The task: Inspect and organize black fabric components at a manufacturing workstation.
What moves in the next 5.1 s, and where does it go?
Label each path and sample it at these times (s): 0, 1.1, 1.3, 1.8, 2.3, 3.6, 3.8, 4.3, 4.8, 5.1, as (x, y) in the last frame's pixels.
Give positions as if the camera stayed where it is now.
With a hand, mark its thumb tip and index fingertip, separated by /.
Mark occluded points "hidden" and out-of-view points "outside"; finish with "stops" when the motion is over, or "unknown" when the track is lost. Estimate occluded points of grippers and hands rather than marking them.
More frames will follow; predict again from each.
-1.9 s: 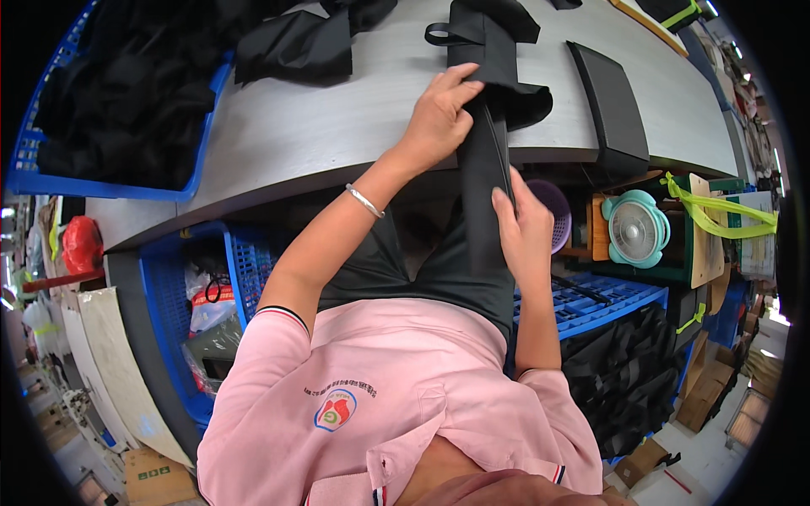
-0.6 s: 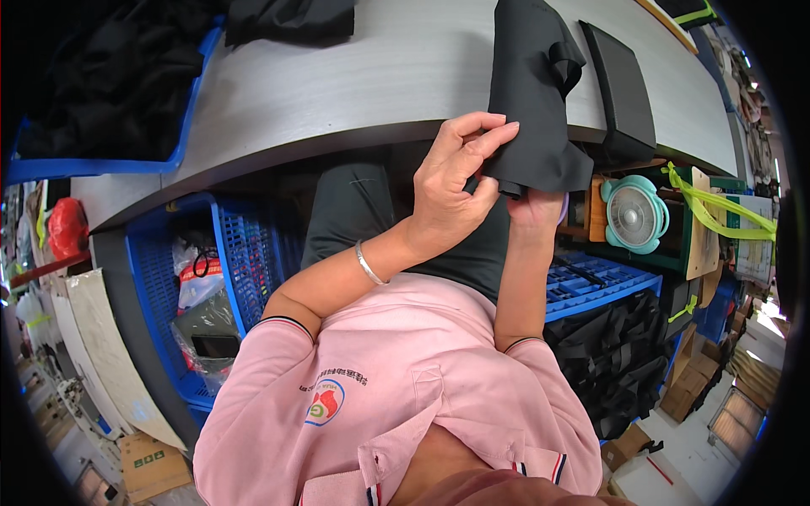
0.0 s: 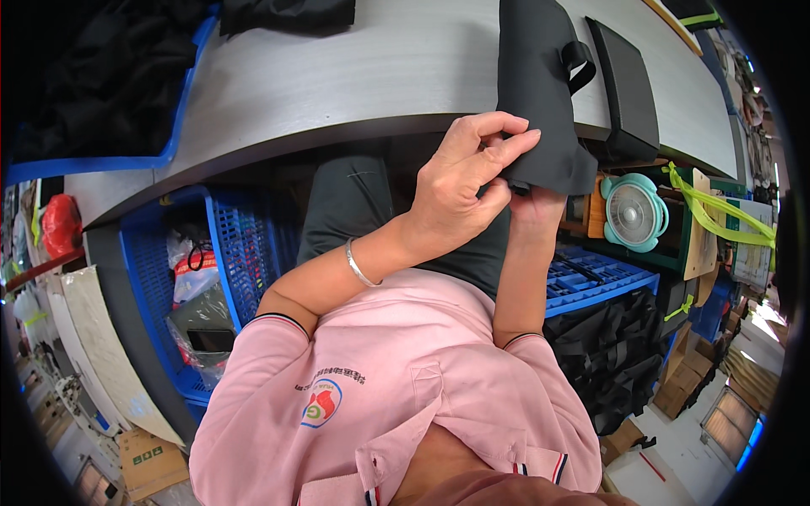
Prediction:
black fabric sleeve with loop: (539, 99) (514, 89) (531, 84) (511, 89) (483, 117) (497, 208) (559, 275) (577, 357) hidden hidden
black fabric sleeve with loop: (289, 13) (289, 13) (289, 13) (289, 13) (289, 13) (289, 13) (289, 13) (289, 13) (289, 13) outside
left hand: (489, 172)/(537, 140) (436, 149)/(445, 122) (455, 158)/(471, 145) (461, 175)/(455, 145) (427, 155)/(436, 143) (471, 174)/(477, 162) (508, 232)/(517, 209) (481, 221)/(486, 212) (373, 24)/outside (371, 7)/outside
right hand: (554, 140)/(536, 117) (481, 138)/(487, 118) (469, 138)/(476, 126) (456, 142)/(466, 137) (445, 206)/(448, 205) (541, 222)/(557, 222) (596, 301)/(599, 304) (547, 348)/(575, 352) (605, 303)/(617, 297) (520, 403)/(534, 392)

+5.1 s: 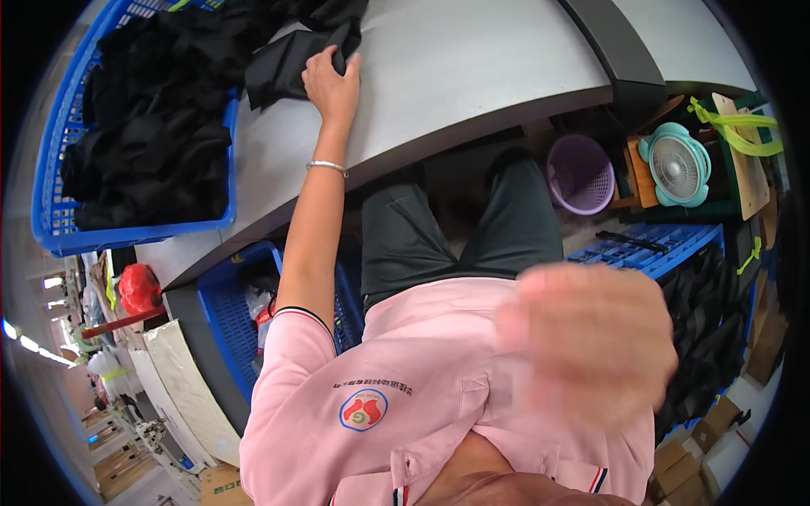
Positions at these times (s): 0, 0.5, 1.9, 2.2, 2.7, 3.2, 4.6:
black fabric sleeve with loop: (291, 66) (429, 78) (475, 120) (419, 143) (479, 162) (461, 161) (395, 182)
left hand: (358, 56)/(334, 49) (423, 109)/(429, 89) (429, 68)/(451, 84) (387, 43)/(407, 54) (475, 117)/(477, 108) (417, 103)/(452, 105) (408, 174)/(438, 166)
right hand: (525, 365)/(519, 343) (445, 182)/(438, 164) (456, 158)/(451, 136) (476, 234)/(479, 231) (504, 124)/(534, 77) (507, 105)/(485, 114) (508, 156)/(507, 161)

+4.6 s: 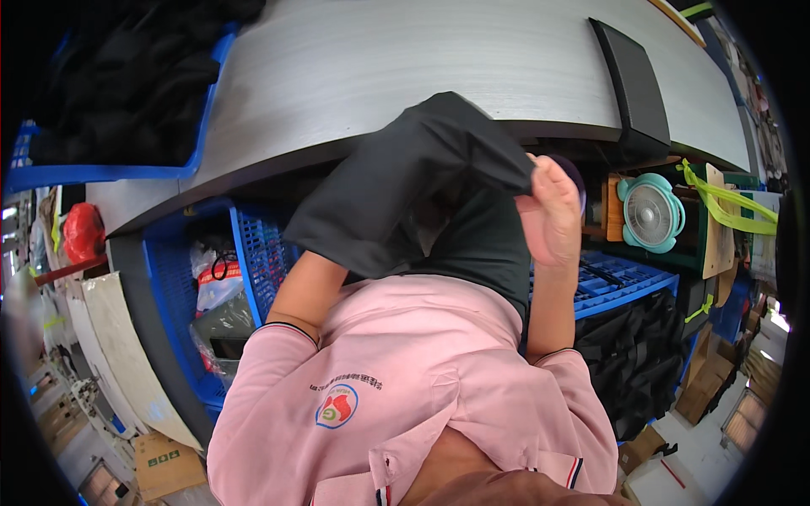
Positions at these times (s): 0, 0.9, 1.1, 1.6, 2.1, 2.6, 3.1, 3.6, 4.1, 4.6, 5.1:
black fabric sleeve with loop: (411, 171) (399, 129) (420, 69) (448, 32) (487, 29) (473, 31) (500, 35) stops
black flat insert panel: (635, 85) (635, 85) (635, 85) (635, 85) (635, 85) (635, 85) (633, 78) (527, 82) (469, 134) (461, 158) (457, 161)
left hand: (406, 159)/(438, 158) (362, 139)/(390, 128) (377, 100)/(395, 92) (380, 26)/(391, 20) (484, 78)/(479, 56) (411, 33)/(422, 20) (472, 73)/(468, 32) (525, 143)/(517, 94) (478, 171)/(503, 110) (473, 134)/(496, 137) (460, 131)/(490, 143)
right hand: (522, 171)/(519, 176) (519, 171)/(528, 161) (543, 77)/(548, 73) (479, 86)/(488, 79) (460, 90)/(472, 73) (515, 82)/(516, 68) (623, 91)/(639, 92) (549, 171)/(558, 161) (506, 216)/(502, 211) (493, 219)/(519, 209) (502, 222)/(511, 207)

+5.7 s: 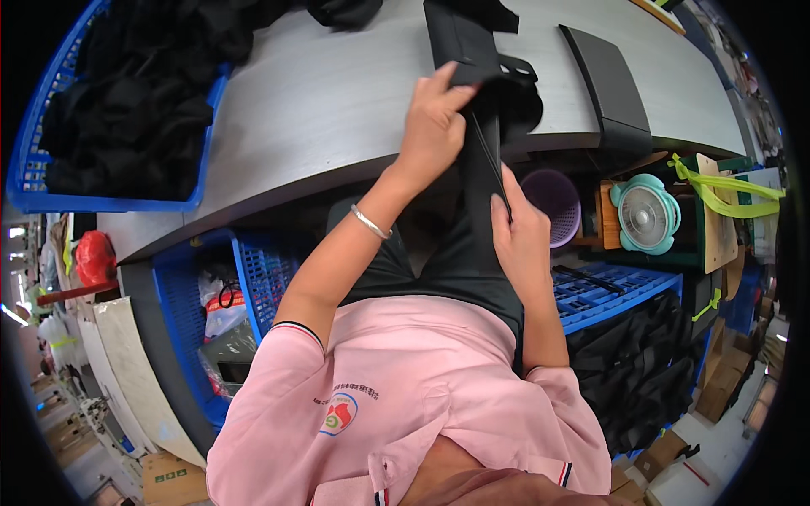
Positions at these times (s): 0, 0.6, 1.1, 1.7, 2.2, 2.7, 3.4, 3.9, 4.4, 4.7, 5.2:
black fabric sleeve with loop: (475, 57) (516, 102) (513, 103) (506, 105) (498, 98) (519, 97) (480, 121) (444, 176) (434, 199) (444, 221) (611, 387)
left hand: (443, 113)/(469, 82) (475, 198)/(459, 126) (468, 175)/(494, 136) (461, 189)/(482, 143) (425, 166)/(428, 136) (448, 174)/(462, 176) (401, 175)/(418, 166) (422, 179)/(428, 175) (421, 197)/(426, 180) (437, 222)/(462, 202) (501, 245)/(508, 236)
right hand: (500, 203)/(505, 169) (528, 140)/(525, 123) (537, 144)/(528, 126) (529, 141)/(518, 126) (497, 139)/(500, 119) (456, 167)/(454, 153) (439, 192)/(441, 167) (500, 224)/(499, 218) (478, 228)/(476, 209) (502, 242)/(509, 228) (637, 403)/(642, 395)

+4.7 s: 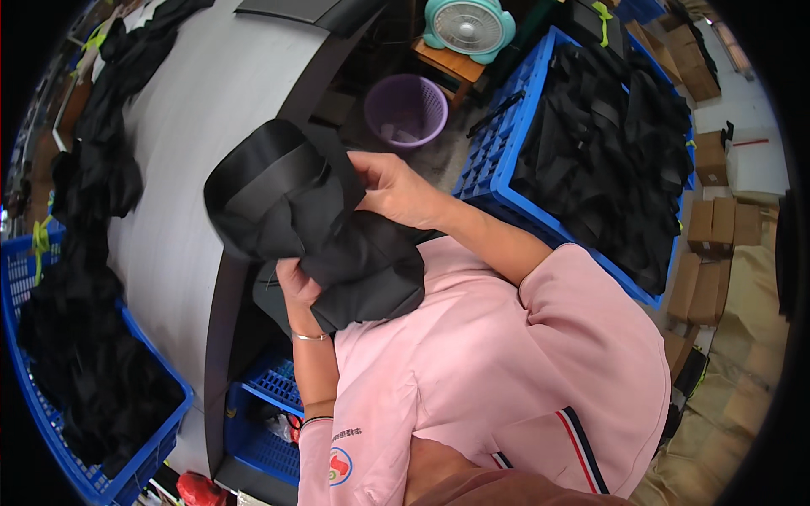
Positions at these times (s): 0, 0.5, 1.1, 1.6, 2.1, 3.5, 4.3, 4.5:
black fabric sleeve with loop: (316, 225) (600, 168) (593, 158) hidden hidden hidden hidden hidden
black fabric sleeve with loop: (105, 223) (105, 223) (105, 223) (122, 199) (141, 255) (212, 211) (230, 269) (207, 323)
left hand: (292, 242)/(296, 206) (359, 193)/(365, 177) (209, 186)/(209, 178) (156, 198)/(143, 204) (212, 247)/(188, 242) (333, 218)/(335, 207) (237, 248)/(250, 245) (171, 264)/(189, 258)
right hand: (339, 199)/(335, 183) (634, 154)/(632, 143) (642, 193)/(643, 194) (566, 94)/(558, 77) (240, 185)/(216, 177) (233, 151)/(227, 137) (252, 252)/(237, 235) (299, 325)/(293, 313)

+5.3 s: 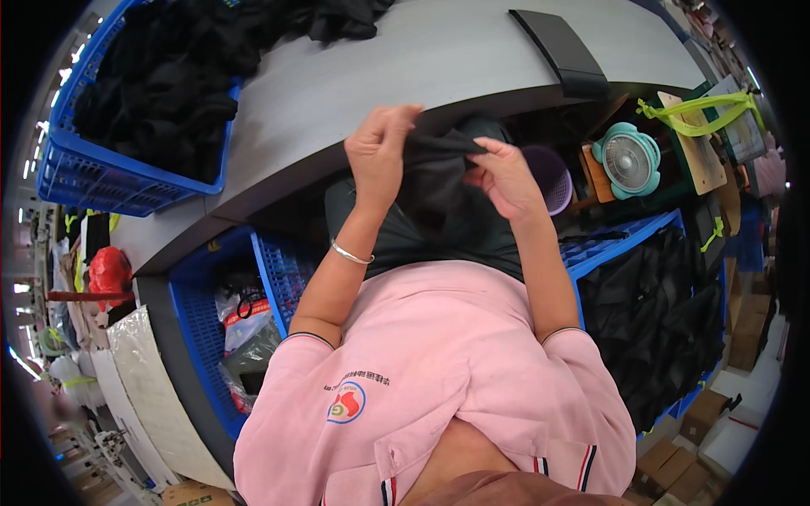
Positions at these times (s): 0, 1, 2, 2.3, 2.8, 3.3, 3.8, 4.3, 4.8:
black fabric sleeve with loop: (437, 175) (428, 155) (451, 141) (444, 146) (428, 63) (445, 68) (450, 70) (446, 59) (443, 49)
left hand: (402, 107)/(418, 106) (473, 111)/(464, 67) (460, 163)/(456, 139) (443, 140)/(438, 126) (419, 112)/(421, 109) (403, 65)/(415, 66) (423, 76)/(433, 73) (408, 88)/(398, 69) (405, 79)/(396, 54)
right hand: (468, 154)/(461, 146) (442, 187)/(436, 177) (523, 92)/(519, 75) (509, 116)/(506, 103) (487, 35)/(482, 30) (480, 95)/(469, 93) (495, 89)/(488, 84) (498, 86)/(504, 82) (487, 85)/(496, 70)

